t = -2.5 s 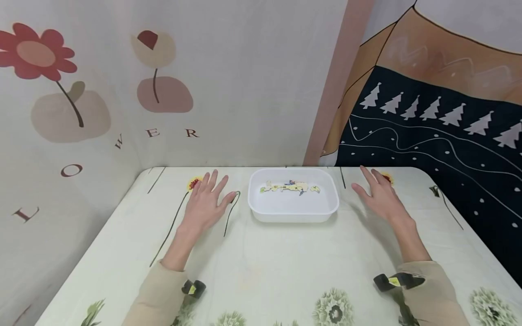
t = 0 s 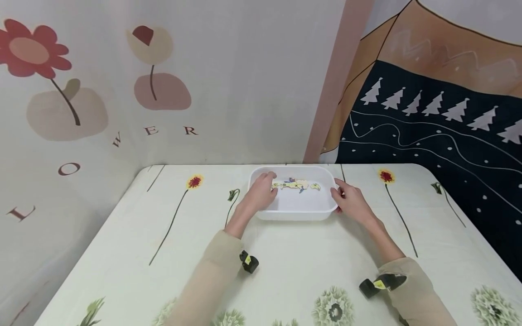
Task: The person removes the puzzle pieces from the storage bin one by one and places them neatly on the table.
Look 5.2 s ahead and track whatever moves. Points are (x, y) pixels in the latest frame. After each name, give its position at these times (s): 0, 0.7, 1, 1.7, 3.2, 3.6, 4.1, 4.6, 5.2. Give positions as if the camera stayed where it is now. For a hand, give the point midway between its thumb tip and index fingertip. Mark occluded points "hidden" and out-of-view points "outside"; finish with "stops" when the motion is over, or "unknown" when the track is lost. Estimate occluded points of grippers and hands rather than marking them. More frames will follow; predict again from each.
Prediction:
small pink puzzle piece: hidden hidden hidden hidden (277, 176) (258, 173) (240, 178) (236, 188) (235, 189)
left hand: (269, 182) (265, 190) (265, 190) (270, 191) (270, 177) (250, 175) (231, 180) (226, 190) (225, 190)

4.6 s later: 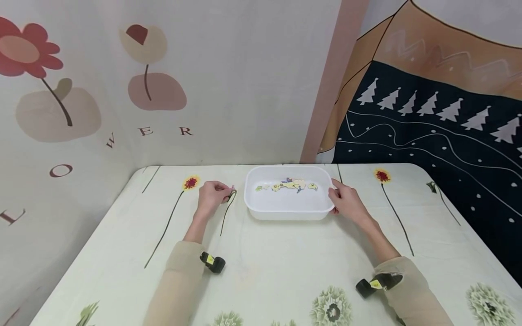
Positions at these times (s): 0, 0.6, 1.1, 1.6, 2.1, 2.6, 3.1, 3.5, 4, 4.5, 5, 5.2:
small light green puzzle piece: (259, 188) (259, 188) (259, 188) (259, 188) (259, 188) hidden hidden hidden hidden hidden (279, 181) (274, 178)
left hand: (223, 191) (222, 191) (219, 188) (226, 179) (247, 177) (260, 181) (259, 184) (262, 187) (263, 196) (268, 192) (272, 181) (267, 179)

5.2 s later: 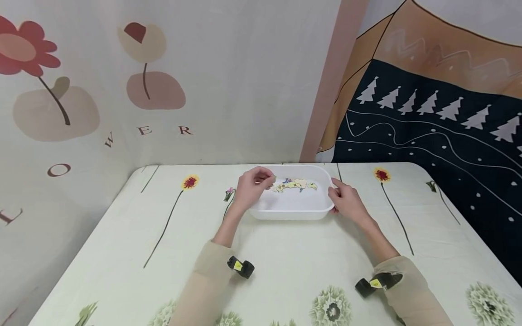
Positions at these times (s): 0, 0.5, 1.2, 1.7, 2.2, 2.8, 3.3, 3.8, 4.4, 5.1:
small light green puzzle piece: (274, 177) (251, 171) (224, 179) (219, 188) (218, 190) stops
left hand: (266, 178) (244, 171) (216, 180) (210, 189) (207, 191) (204, 189) (209, 179) (223, 172) (243, 173) (261, 182)

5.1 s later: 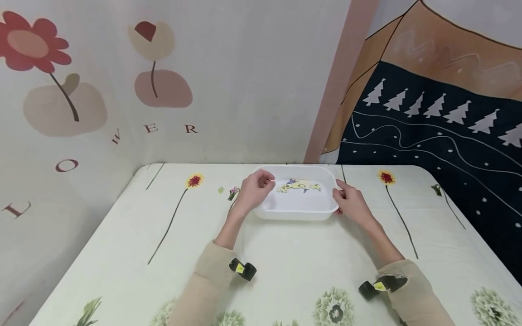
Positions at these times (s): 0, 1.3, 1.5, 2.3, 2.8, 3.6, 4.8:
small pale green patterned puzzle piece: (280, 190) hidden hidden (285, 182) (284, 177) (274, 175) (230, 178)
left hand: (266, 182) (272, 191) (272, 191) (278, 180) (276, 177) (266, 175) (221, 177)

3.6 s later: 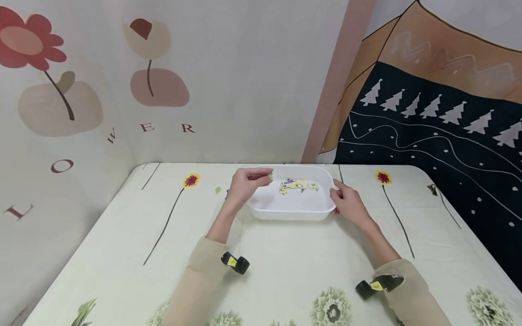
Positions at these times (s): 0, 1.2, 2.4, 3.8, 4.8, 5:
small pale green patterned puzzle piece: (272, 175) (227, 177) (207, 189) stops
left hand: (263, 175) (218, 177) (197, 189) (195, 186) (222, 177) (230, 178)

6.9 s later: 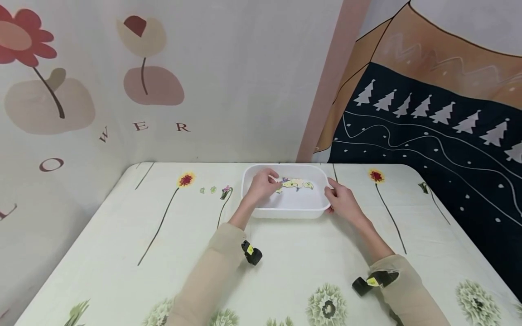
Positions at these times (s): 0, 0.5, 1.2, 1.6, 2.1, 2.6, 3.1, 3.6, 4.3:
small yellow puzzle piece: (279, 190) (278, 190) (276, 190) (277, 188) (275, 181) (262, 176) (246, 173) (231, 173) (208, 175)
left hand: (273, 182) (272, 187) (266, 189) (267, 184) (270, 174) (255, 169) (238, 171) (224, 169) (199, 171)

